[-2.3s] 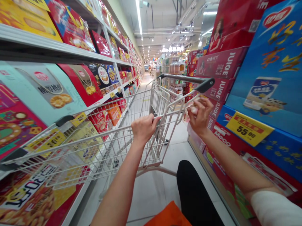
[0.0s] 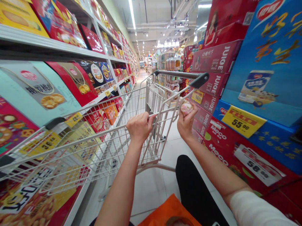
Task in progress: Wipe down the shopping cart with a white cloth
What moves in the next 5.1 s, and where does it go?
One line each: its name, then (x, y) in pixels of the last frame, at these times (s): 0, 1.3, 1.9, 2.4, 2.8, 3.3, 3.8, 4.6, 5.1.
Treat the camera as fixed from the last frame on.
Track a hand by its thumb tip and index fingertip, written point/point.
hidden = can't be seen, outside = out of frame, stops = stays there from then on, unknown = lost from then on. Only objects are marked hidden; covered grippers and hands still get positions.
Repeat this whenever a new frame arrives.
white patterned cloth: (186, 108) (174, 112) (160, 112) (136, 126) (162, 113) (158, 117) (143, 120) (151, 119) (156, 118)
metal wire shopping cart: (120, 135) (124, 131) (128, 130) (129, 129) (132, 128) (133, 129) (134, 127) (133, 130) (132, 130)
left hand: (155, 116)/(147, 123) (119, 129)/(110, 137) (128, 128)/(121, 135) (129, 128)/(122, 136) (132, 127)/(125, 135) (135, 127)/(127, 135) (135, 128)/(131, 135) (86, 155)/(89, 167) (93, 153)/(95, 166)
right hand: (179, 115)/(186, 107) (169, 117)/(168, 112) (159, 115)/(155, 112) (137, 129)/(132, 125) (159, 115)/(157, 110) (157, 121)/(154, 115) (141, 118)/(143, 120) (135, 119)/(139, 124) (152, 106)/(158, 114)

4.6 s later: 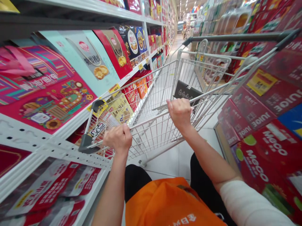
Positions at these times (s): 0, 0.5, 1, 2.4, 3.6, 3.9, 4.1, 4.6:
white patterned cloth: (187, 105) (192, 105) (181, 116) hidden (160, 136) hidden hidden hidden
metal wire shopping cart: (163, 112) (163, 112) (163, 112) (164, 115) (152, 117) stops
left hand: (124, 125)/(126, 134) (129, 125)/(130, 135) (129, 127)/(131, 136) (120, 151)/(127, 142) (107, 161)/(120, 153) (103, 166)/(119, 156) (92, 175)/(113, 155) (97, 174)/(114, 155)
right hand: (168, 102)/(171, 107) (191, 90)/(195, 101) (175, 102)/(181, 111) (124, 136)/(134, 141) (154, 123)/(161, 132) (119, 149)/(130, 153) (106, 165)/(119, 161) (105, 169)/(110, 155)

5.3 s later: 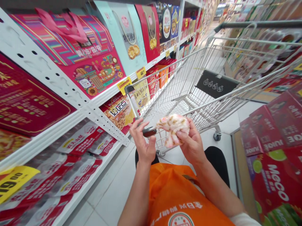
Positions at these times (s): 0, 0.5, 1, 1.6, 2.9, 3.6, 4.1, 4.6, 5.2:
white patterned cloth: (174, 128) (174, 137) (172, 134) (185, 140) (152, 137) (172, 122) (174, 119) (178, 119) (179, 123)
metal wire shopping cart: (189, 99) (189, 99) (189, 99) (189, 99) (186, 100) (188, 95) (192, 95) (194, 95) (197, 99)
left hand: (153, 136)/(149, 123) (180, 148)/(175, 135) (173, 140)/(161, 133) (164, 148)/(163, 140) (138, 132)/(153, 133) (161, 119)/(170, 117) (168, 119)/(170, 116) (170, 128)/(165, 117) (158, 131)/(157, 119)
right hand: (176, 132)/(178, 121) (182, 140)/(170, 134) (179, 136)/(181, 123) (182, 144)/(180, 137) (155, 146)/(146, 146) (172, 133)/(164, 129) (180, 126)/(170, 123) (181, 125)/(172, 122) (184, 126)/(175, 123)

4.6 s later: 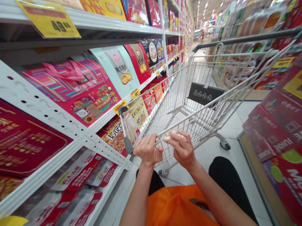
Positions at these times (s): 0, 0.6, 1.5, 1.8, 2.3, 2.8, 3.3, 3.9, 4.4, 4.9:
white patterned cloth: (171, 136) (173, 140) (185, 123) (195, 119) (198, 120) (213, 113) (225, 102) (231, 106) (249, 93) (257, 83)
metal wire shopping cart: (182, 110) (184, 114) (191, 110) (193, 109) (191, 109) (194, 109) (195, 108) (196, 109) (199, 107) (199, 106)
left hand: (162, 148)/(159, 136) (150, 154)/(151, 139) (182, 130)/(173, 132) (183, 131)/(172, 132) (193, 118)/(187, 113) (198, 123)/(188, 114) (197, 123)/(186, 114) (197, 123)/(186, 113) stops
right hand: (175, 141)/(165, 140) (179, 142)/(168, 141) (192, 133)/(182, 130) (199, 129)/(189, 126) (205, 126)/(195, 124) (218, 118)/(208, 116) (228, 111)/(219, 109) (237, 107)/(227, 108) (250, 98)/(241, 98) (256, 93)/(247, 91)

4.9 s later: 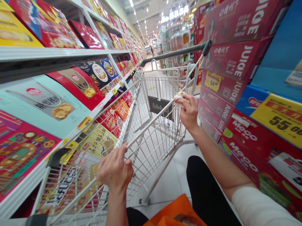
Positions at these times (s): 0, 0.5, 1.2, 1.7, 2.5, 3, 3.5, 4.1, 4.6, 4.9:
white patterned cloth: (179, 97) (185, 83) (185, 95) (187, 93) (188, 101) (186, 104) (185, 106) (180, 105) (181, 104) (181, 113)
left hand: (132, 160)/(128, 144) (131, 160)/(127, 142) (121, 160)/(119, 150) (112, 160)/(115, 153) (115, 162)/(114, 152) (118, 165)/(114, 156) (120, 166)/(114, 156) (118, 168)/(114, 156) stops
right hand: (182, 105)/(176, 105) (189, 93)/(182, 86) (189, 99)/(183, 97) (191, 96)/(183, 94) (191, 103)/(185, 101) (187, 110)/(182, 105) (187, 114)/(182, 109) (182, 111)/(176, 108) (183, 109)/(177, 107) (183, 117)/(177, 116)

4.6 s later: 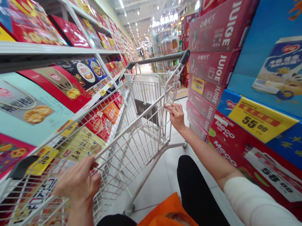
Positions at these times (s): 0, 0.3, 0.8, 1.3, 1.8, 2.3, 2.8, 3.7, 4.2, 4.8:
white patterned cloth: (168, 106) (168, 116) (165, 119) (165, 124) (160, 130) (159, 131) (155, 131) (152, 123) (150, 126) (146, 135)
metal wire shopping cart: (128, 132) (128, 133) (128, 134) (127, 135) (124, 137) (121, 138) (118, 141) (116, 142) (117, 141) (116, 144)
left hand: (100, 175)/(95, 165) (99, 177)/(95, 164) (101, 176)/(95, 166) (98, 175)/(96, 165) (100, 179)/(96, 166) (99, 175)/(96, 165) (95, 180)/(93, 170) (95, 180)/(92, 174) (96, 180)/(92, 174) (97, 186)/(93, 166)
right hand: (169, 111)/(164, 110) (170, 119)/(164, 118) (167, 121)/(162, 121) (168, 125)/(163, 125) (164, 134)/(157, 131) (165, 133)/(157, 132) (160, 135)/(151, 133) (158, 131)/(149, 128) (157, 134)/(148, 132) (151, 142)/(142, 139)

